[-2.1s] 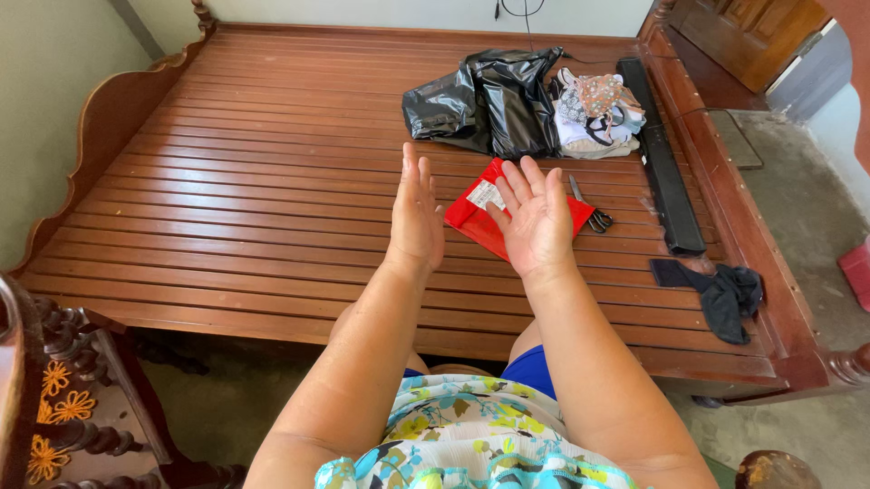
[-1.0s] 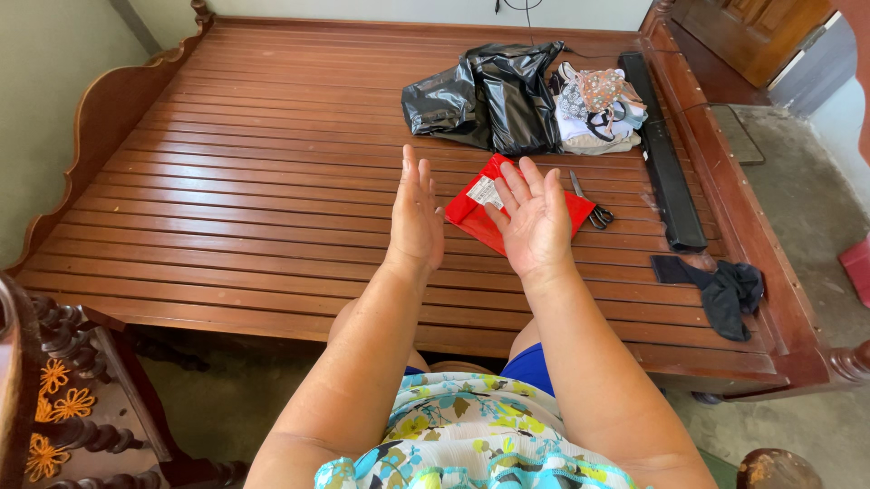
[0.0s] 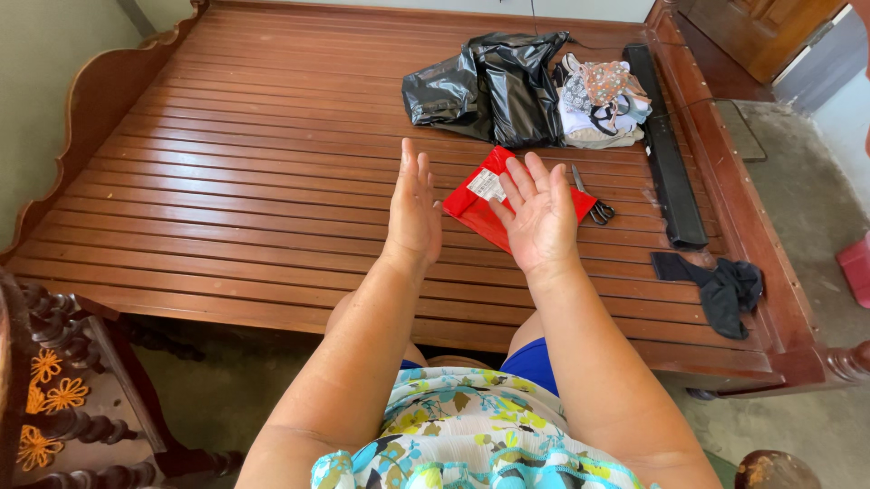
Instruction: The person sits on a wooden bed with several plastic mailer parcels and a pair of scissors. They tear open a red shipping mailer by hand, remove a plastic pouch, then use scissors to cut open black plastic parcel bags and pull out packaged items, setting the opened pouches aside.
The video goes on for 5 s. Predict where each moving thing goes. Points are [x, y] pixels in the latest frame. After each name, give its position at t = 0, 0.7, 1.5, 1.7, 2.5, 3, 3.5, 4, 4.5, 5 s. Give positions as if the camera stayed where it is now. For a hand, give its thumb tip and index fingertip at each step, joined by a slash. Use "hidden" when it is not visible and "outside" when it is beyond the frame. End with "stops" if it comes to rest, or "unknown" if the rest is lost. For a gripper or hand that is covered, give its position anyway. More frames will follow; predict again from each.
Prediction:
red plastic shipping mailer: [506, 200] [506, 200] [477, 182] [465, 171] [412, 151] [397, 145] stops
left hand: [404, 158]/[405, 140] [372, 189]/[368, 190] [411, 276]/[392, 246] [415, 266]/[390, 241] [410, 260]/[387, 238] [405, 260]/[387, 244] [390, 176]/[369, 151] [349, 149]/[330, 139] stops
right hand: [565, 167]/[528, 153] [548, 178]/[527, 179] [490, 230]/[510, 218] [466, 224]/[484, 211] [443, 181]/[457, 164] [440, 160]/[454, 148] [438, 174]/[450, 164] [441, 185]/[453, 174] [445, 192]/[460, 183] [436, 168]/[450, 161]

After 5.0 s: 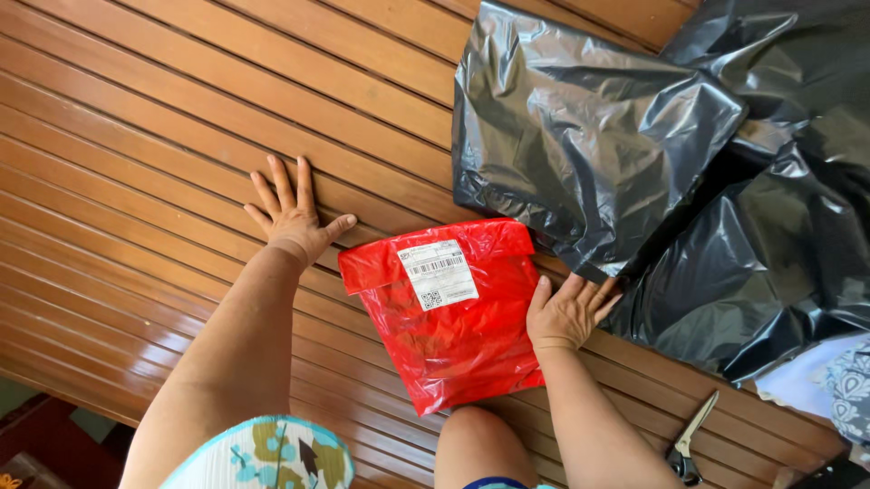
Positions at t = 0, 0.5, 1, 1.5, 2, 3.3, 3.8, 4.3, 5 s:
red plastic shipping mailer: [449, 315] [449, 315] [449, 315] [449, 315] [449, 315] outside outside outside outside
left hand: [357, 223]/[301, 159] [354, 170]/[305, 113] [354, 143]/[324, 84] [383, 185]/[350, 130] [421, 223]/[392, 166] [275, 338]/[303, 350] [271, 320]/[316, 320] [272, 197]/[237, 131] [299, 188]/[273, 121]
right hand: [542, 277]/[583, 263] [550, 280]/[581, 263] [564, 323]/[599, 300] [610, 340]/[641, 317] [701, 424]/[725, 408] outside outside outside outside

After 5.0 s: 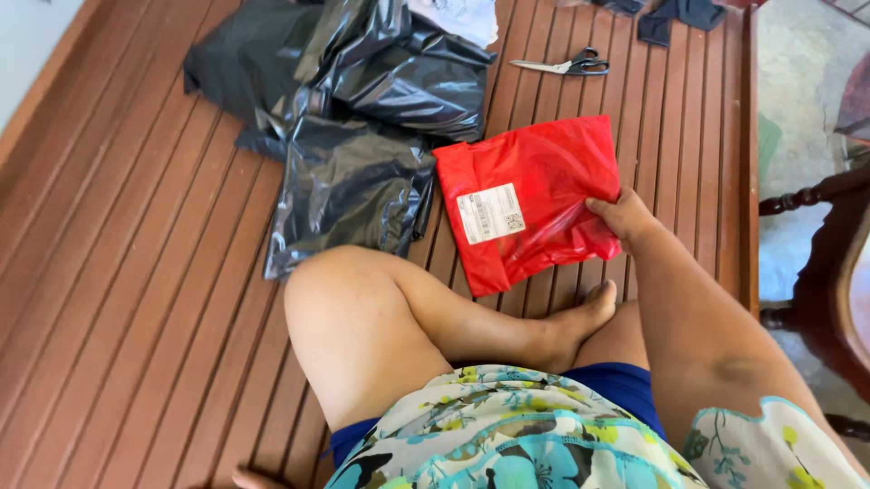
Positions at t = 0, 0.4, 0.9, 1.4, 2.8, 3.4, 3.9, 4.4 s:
red plastic shipping mailer: [530, 200] [547, 186] [546, 181] [532, 180] [531, 184] [547, 172] [560, 146] [564, 157]
black-handled scissors: [565, 67] [565, 67] [565, 67] [565, 67] [564, 58] [587, 104] [507, 206] [596, 181]
left hand: [221, 431]/[164, 447] [211, 426]/[164, 431] [198, 402]/[163, 396] [225, 386]/[207, 367] [485, 193]/[506, 167] [527, 156]/[519, 124] [502, 146]/[521, 165] [519, 186]/[494, 160]
right hand: [587, 198]/[589, 192] [559, 249]/[578, 210] [523, 273]/[514, 250] [517, 263]/[508, 247] [562, 68]/[575, 35] [583, 104]/[591, 99] [560, 213]/[534, 220] [591, 217]/[586, 199]

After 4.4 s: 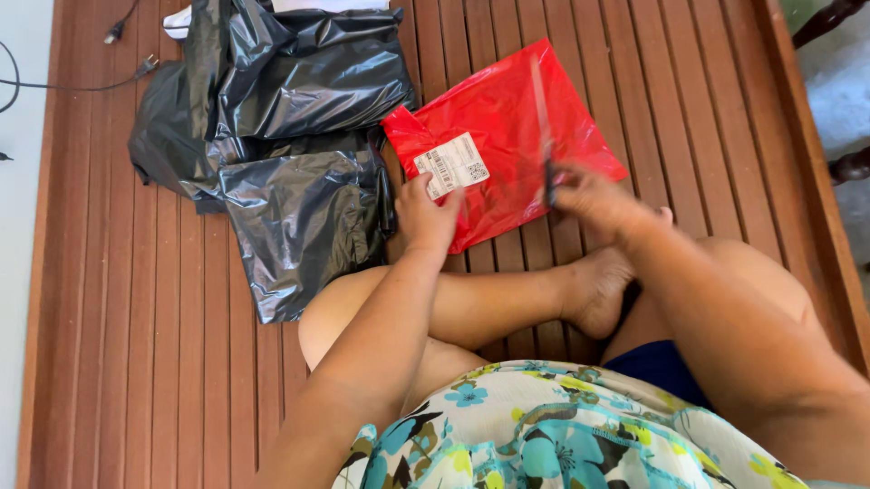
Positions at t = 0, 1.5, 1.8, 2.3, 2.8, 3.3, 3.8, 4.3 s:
red plastic shipping mailer: [500, 143] [532, 149] [536, 148] [531, 152] [534, 151] [534, 147] [539, 151] [542, 153]
black-handled scissors: [546, 152] [675, 137] stops
left hand: [464, 190]/[433, 173] [477, 215]/[461, 200] [467, 210]/[457, 202] [467, 204]/[460, 201] [455, 201]/[451, 201] [469, 206]/[456, 176] [465, 206]/[459, 186] [418, 192]/[422, 190]
right hand: [547, 196]/[546, 172] [492, 223]/[494, 190] [481, 232]/[482, 185] [468, 206]/[478, 174] [483, 204]/[482, 174] [471, 203]/[483, 165] [473, 210]/[457, 180] [497, 183]/[497, 146]

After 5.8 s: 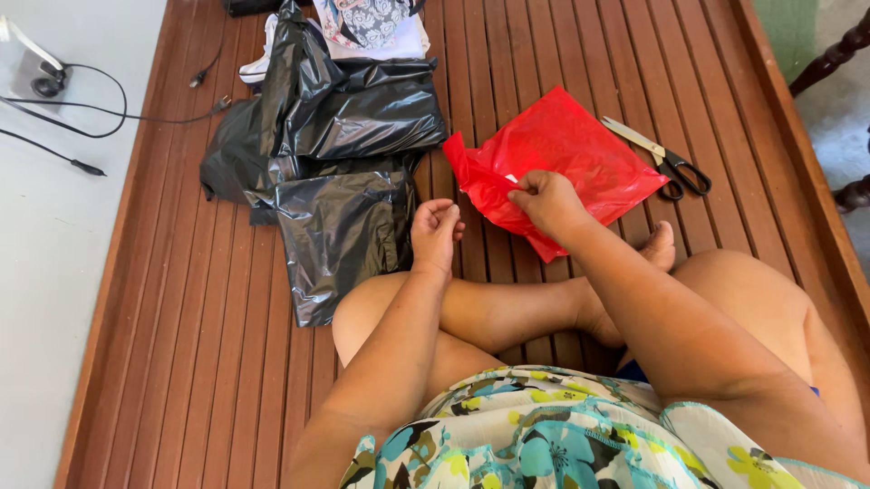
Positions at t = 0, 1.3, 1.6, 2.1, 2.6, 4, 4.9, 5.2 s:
red plastic shipping mailer: [557, 167] [533, 187] [540, 188] [540, 189] [534, 187] [534, 175] [526, 185] [528, 179]
black-handled scissors: [659, 153] [659, 153] [659, 153] [659, 153] [681, 154] [526, 245] [490, 282] [507, 285]
left hand: [461, 206]/[455, 202] [464, 222]/[457, 214] [457, 220]/[450, 216] [468, 223]/[459, 219] [465, 234]/[459, 228] [458, 235]/[461, 232] stops
right hand: [514, 197]/[520, 200] [520, 243]/[521, 220] [547, 239]/[552, 199] [524, 257]/[522, 228] [700, 178]/[706, 167] [560, 275]/[546, 291] [508, 292]/[523, 317] [537, 302]/[551, 323]

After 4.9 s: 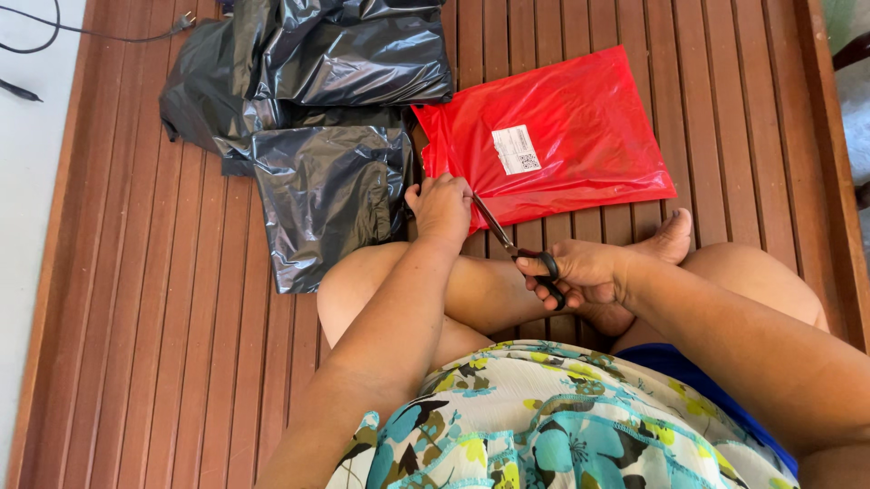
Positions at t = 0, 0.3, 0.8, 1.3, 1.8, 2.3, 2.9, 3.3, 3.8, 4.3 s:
red plastic shipping mailer: [546, 140] [549, 134] [545, 139] [548, 136] [551, 134] [553, 134] [557, 132] [558, 132] [564, 133] [566, 135]
black-handled scissors: [515, 251] [533, 255] [713, 133] [723, 139] [732, 137] stops
left hand: [467, 199]/[468, 197] [464, 195]/[464, 195] [467, 208]/[460, 204] [461, 215]/[453, 191] [456, 203]/[461, 201] [468, 216]/[463, 189] [468, 213]/[469, 206] [467, 193]/[462, 191] [458, 186]/[462, 170] [469, 202]/[454, 146]
right hand: [520, 260]/[533, 287] [551, 272]/[562, 294] [687, 173]/[715, 175] [690, 184]/[729, 175] [479, 209]/[482, 190] [490, 195]/[495, 191] [501, 195]/[490, 195] [504, 187]/[509, 178] [525, 187]/[508, 156] [530, 174]/[513, 157]

